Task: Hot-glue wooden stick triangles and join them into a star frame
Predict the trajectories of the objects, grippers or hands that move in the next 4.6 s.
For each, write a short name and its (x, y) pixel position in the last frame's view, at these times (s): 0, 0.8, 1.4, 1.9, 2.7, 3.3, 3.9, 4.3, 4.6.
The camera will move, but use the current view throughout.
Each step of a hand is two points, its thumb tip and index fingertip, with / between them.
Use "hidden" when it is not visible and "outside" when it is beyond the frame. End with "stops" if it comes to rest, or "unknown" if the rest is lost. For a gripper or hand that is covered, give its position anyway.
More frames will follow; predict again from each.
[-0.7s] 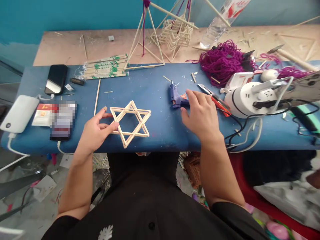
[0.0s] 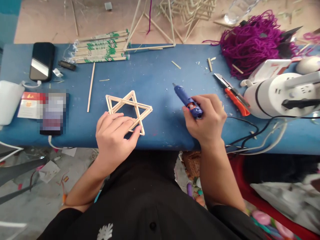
blue hot glue gun: (189, 103) (166, 138) (164, 137) (164, 137) (165, 137) (165, 137) (182, 122) (193, 112) (203, 102)
left hand: (136, 126)/(136, 126) (134, 124)/(136, 128) (135, 123)/(135, 128) (135, 124)/(135, 128) (134, 124)/(136, 127) (135, 123)/(136, 129) (125, 136)/(117, 121) (124, 133)/(105, 112) (138, 145)/(115, 111)
right hand: (184, 109)/(188, 100) (171, 138)/(164, 133) (173, 135)/(164, 132) stops

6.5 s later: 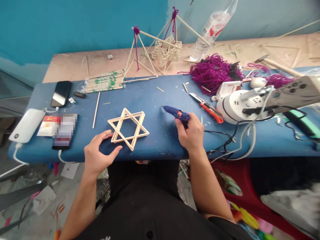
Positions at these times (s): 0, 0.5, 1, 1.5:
wooden stick star frame: (129, 128) (135, 111) (136, 99) (136, 99)
blue hot glue gun: (178, 114) (177, 113) (167, 115) (123, 111)
left hand: (118, 142)/(111, 132) (123, 120)/(118, 116) (157, 139)/(153, 120) (137, 116)/(138, 111)
right hand: (177, 119)/(179, 118) (177, 119)/(178, 116) (166, 131)/(170, 119) (146, 140)/(141, 130)

